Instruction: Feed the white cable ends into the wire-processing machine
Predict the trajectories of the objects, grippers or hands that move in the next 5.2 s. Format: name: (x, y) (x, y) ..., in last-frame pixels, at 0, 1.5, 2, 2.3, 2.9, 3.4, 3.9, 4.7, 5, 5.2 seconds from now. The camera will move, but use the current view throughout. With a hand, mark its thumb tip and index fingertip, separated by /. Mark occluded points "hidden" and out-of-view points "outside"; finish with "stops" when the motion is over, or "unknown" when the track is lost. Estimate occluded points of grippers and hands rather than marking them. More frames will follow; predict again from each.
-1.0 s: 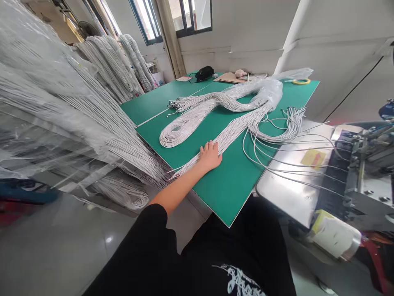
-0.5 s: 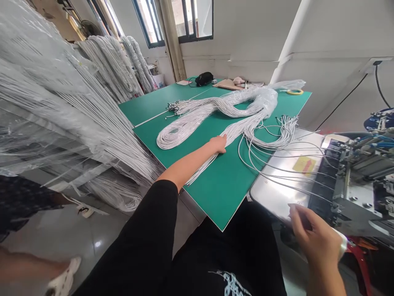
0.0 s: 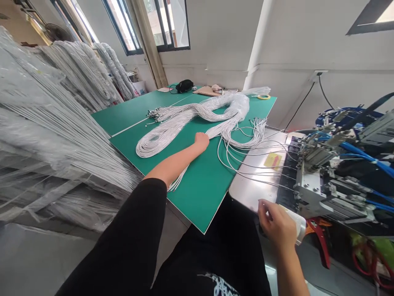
bunch of white cables: (212, 132) (247, 161) (278, 172) (259, 163) (245, 161) (245, 161) (244, 161) stops
single white cable: hidden hidden hidden hidden (292, 208) (294, 206) (295, 202) (287, 200) (292, 202) (291, 201)
left hand: (207, 145)/(206, 139) (200, 183)/(210, 176) (223, 178)/(231, 169) (281, 203)/(296, 202) (271, 198)/(286, 199) (274, 199)/(284, 198) (278, 196)/(279, 195) (271, 193)/(271, 197) (271, 191)/(281, 197) (271, 192)/(282, 196)
right hand: (261, 205)/(261, 203) (258, 193)/(254, 192) (307, 219)/(296, 220) (296, 223)/(285, 223) (306, 221)/(303, 223) (312, 216)/(307, 217) (318, 208)/(311, 214) (308, 203)/(301, 201) (307, 208)/(305, 209) (308, 207)/(306, 211)

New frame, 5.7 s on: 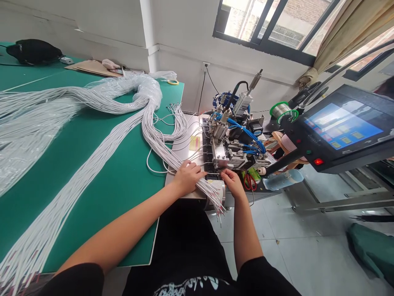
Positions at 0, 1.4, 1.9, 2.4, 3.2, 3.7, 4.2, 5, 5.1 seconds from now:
single white cable: hidden (214, 185) (213, 176) (210, 176) (213, 174) (212, 174) hidden hidden hidden
single white cable: hidden hidden hidden hidden hidden hidden (212, 186) (214, 175) (213, 175)
right hand: (221, 173)/(223, 179) (224, 189)/(223, 187) (223, 179)/(223, 182) (219, 172)/(219, 176) (221, 173)/(223, 179) (221, 173)/(223, 179) (222, 188)/(221, 189) (222, 173)/(221, 178) (221, 173)/(220, 176)

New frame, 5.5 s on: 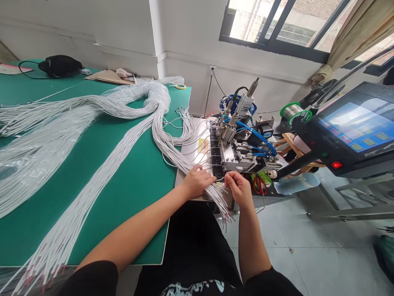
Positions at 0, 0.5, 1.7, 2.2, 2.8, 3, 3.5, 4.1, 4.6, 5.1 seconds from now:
right hand: (227, 176)/(226, 181) (230, 174)/(231, 179) (230, 176)/(232, 180) (235, 182)/(235, 187) (234, 181)/(232, 184) (232, 179)/(231, 180) (226, 178)/(225, 182) (230, 176)/(231, 181) stops

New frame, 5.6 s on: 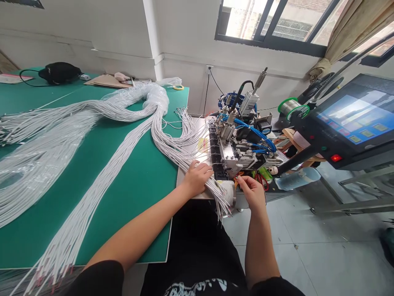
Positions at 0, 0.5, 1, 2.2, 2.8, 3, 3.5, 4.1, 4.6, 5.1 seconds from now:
single white cable: hidden (222, 182) (221, 178) (221, 173) (221, 173) hidden hidden hidden hidden hidden
single white cable: hidden hidden hidden hidden hidden hidden (222, 185) (222, 176) (222, 179) (220, 179)
right hand: (238, 178)/(236, 182) (228, 184)/(228, 187) (232, 177)/(232, 179) (229, 173)/(231, 178) (229, 173)/(231, 179) (233, 175)/(234, 180) (233, 191)/(230, 195) (231, 179)/(231, 180) (231, 177)/(230, 180) (229, 175)/(226, 179)

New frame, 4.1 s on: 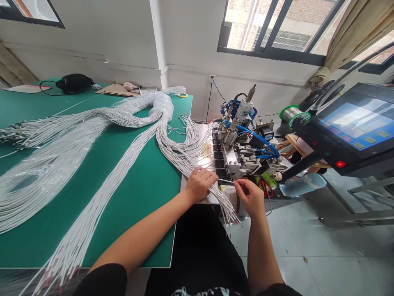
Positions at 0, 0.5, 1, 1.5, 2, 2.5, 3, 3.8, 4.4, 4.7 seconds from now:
single white cable: hidden hidden hidden hidden hidden hidden hidden hidden (222, 193) (228, 181)
right hand: (235, 184)/(234, 185) (235, 182)/(233, 185) (232, 180)/(229, 184) (233, 180)/(233, 184) (233, 178)/(234, 184) (234, 177)/(235, 183) (234, 177)/(236, 183) (240, 189)/(239, 194) (229, 197)/(230, 202) (236, 183)/(238, 191)

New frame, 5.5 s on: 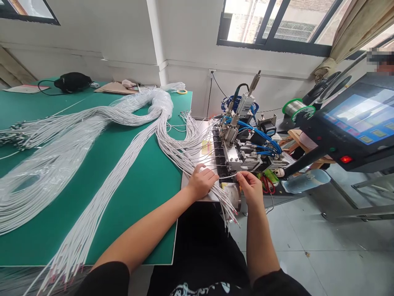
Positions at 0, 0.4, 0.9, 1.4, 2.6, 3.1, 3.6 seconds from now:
right hand: (238, 175)/(236, 176) (235, 174)/(234, 176) (236, 175)/(236, 180) (234, 175)/(237, 181) (240, 184)/(238, 189) (231, 191)/(229, 193) (234, 180)/(234, 184)

